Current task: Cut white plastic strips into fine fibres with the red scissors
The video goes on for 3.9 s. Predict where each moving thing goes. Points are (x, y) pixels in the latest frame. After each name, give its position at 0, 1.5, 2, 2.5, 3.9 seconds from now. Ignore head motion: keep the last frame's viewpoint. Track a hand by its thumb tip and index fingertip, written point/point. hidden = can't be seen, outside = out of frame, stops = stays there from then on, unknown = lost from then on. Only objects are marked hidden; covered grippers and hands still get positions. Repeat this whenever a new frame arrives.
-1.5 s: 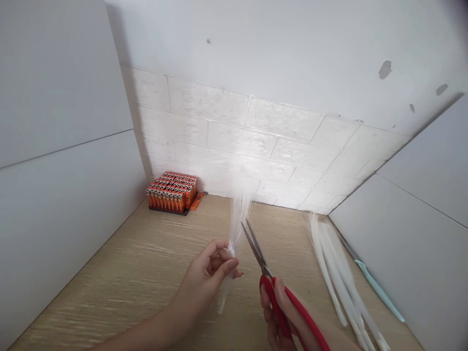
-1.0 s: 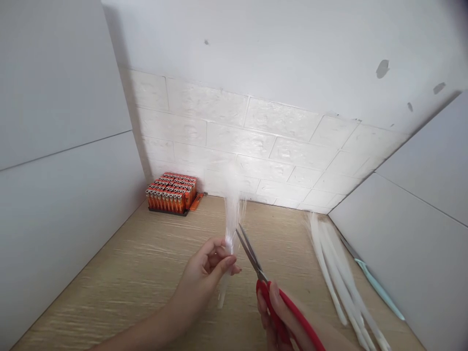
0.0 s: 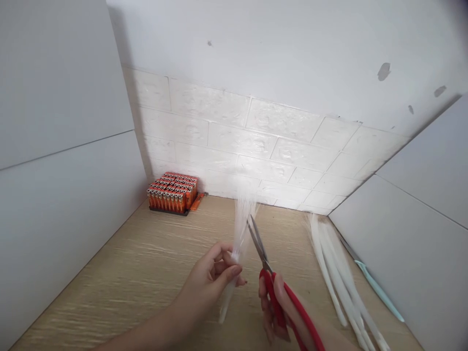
red-handled scissors: (272, 284) (301, 253) (313, 246) (323, 241) (282, 260)
white plastic strip: (238, 246) (228, 244) (211, 228) (182, 249) (184, 249)
white plastic strip: (325, 272) (325, 272) (325, 272) (325, 272) (256, 263)
left hand: (246, 266)/(236, 258) (232, 248)/(225, 238) (192, 248)/(208, 238) (212, 244)/(213, 246) (258, 290)/(254, 272)
right hand: (261, 278)/(253, 297) (284, 247)/(296, 264) unknown

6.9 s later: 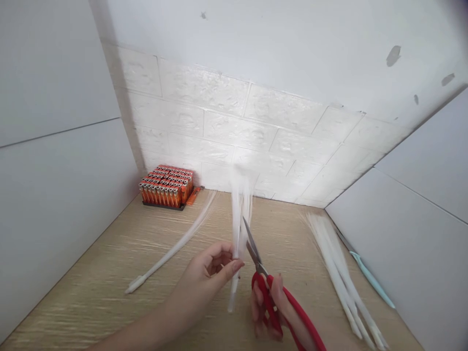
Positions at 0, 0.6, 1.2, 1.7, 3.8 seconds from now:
left hand: (245, 260)/(241, 262) (239, 252)/(235, 251) (242, 258)/(239, 257) (245, 264)/(243, 267) (240, 260)/(238, 245)
right hand: (259, 292)/(254, 297) (266, 292)/(262, 304) (261, 298)/(257, 306) (252, 290)/(250, 301) (261, 283)/(255, 298)

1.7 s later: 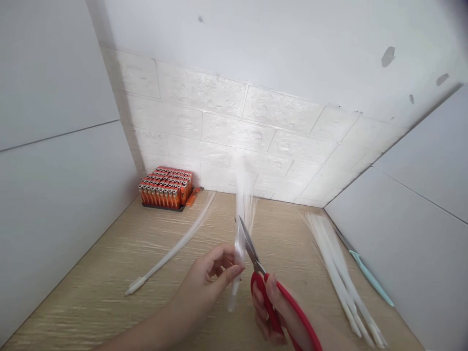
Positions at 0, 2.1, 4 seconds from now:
red-handled scissors: (265, 285) (268, 281) (271, 275)
left hand: (244, 264)/(242, 268) (239, 261)/(238, 245) (245, 267)/(246, 255)
right hand: (251, 290)/(250, 301) (261, 283)/(255, 298) (264, 272)/(257, 291)

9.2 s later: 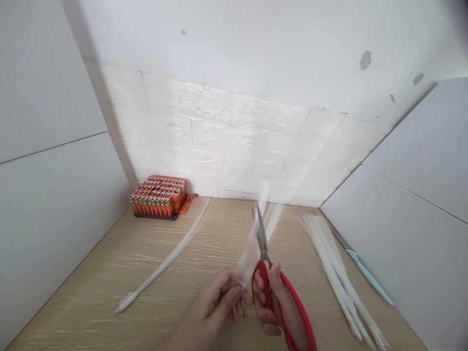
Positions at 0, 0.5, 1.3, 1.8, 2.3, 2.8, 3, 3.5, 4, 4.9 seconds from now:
red-handled scissors: (268, 274) (268, 275) (267, 276) (267, 276) (281, 269) (277, 271) (276, 270) (274, 271) (279, 267) (281, 265)
white plastic strip: (248, 263) (238, 257) (244, 264) (243, 264) (236, 257) (248, 266) (248, 269) (242, 264) (238, 258) (249, 272)
left hand: (247, 285)/(250, 301) (236, 272)/(242, 258) (240, 280)/(246, 263) (242, 278)/(246, 264) (235, 270)/(239, 253) (241, 281)/(250, 262) (246, 283)/(255, 266) (238, 278)/(244, 259) (234, 270)/(235, 247) (243, 288)/(250, 264)

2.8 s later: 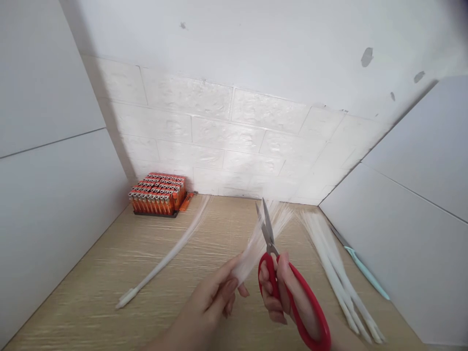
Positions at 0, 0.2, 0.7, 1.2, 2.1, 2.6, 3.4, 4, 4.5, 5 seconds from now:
red-handled scissors: (276, 267) (276, 266) (273, 267) (278, 264) (280, 261) (292, 257) (278, 262) (278, 262) (287, 258) (287, 257)
white plastic strip: (247, 262) (248, 265) (242, 260) (238, 254) (249, 268) (241, 257) (249, 266) (245, 261) (243, 259) (250, 268)
left hand: (241, 276)/(250, 259) (245, 279)/(254, 262) (238, 275)/(244, 256) (234, 266)/(235, 244) (243, 284)/(249, 261) (235, 270)/(235, 247) (242, 286)/(248, 263) (240, 277)/(243, 255) (236, 274)/(239, 253) (243, 283)/(247, 261)
right hand: (261, 253)/(253, 275) (266, 259)/(258, 286) (261, 257)/(252, 276) (263, 252)/(256, 273) (268, 250)/(252, 272) (277, 243)/(267, 261) (261, 249)/(253, 268) (262, 249)/(255, 264) (272, 241)/(262, 260) (282, 247)/(272, 273)

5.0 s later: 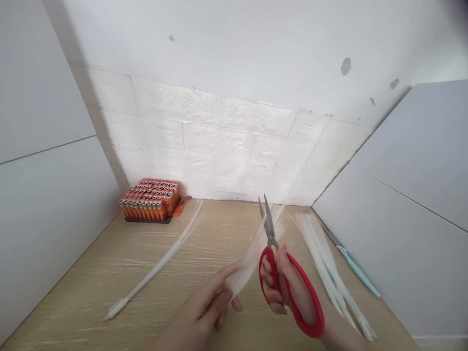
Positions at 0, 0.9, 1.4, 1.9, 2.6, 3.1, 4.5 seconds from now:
red-handled scissors: (277, 259) hidden hidden (269, 265) (249, 290) stops
white plastic strip: (243, 272) (227, 262) (223, 252) (212, 243) (211, 252) (219, 258) (214, 253)
left hand: (234, 288)/(241, 265) (227, 267)/(232, 273) (223, 265)/(221, 247) (213, 251)/(220, 251) (221, 259)/(222, 268) (229, 269)/(227, 287) (222, 264)/(221, 279)

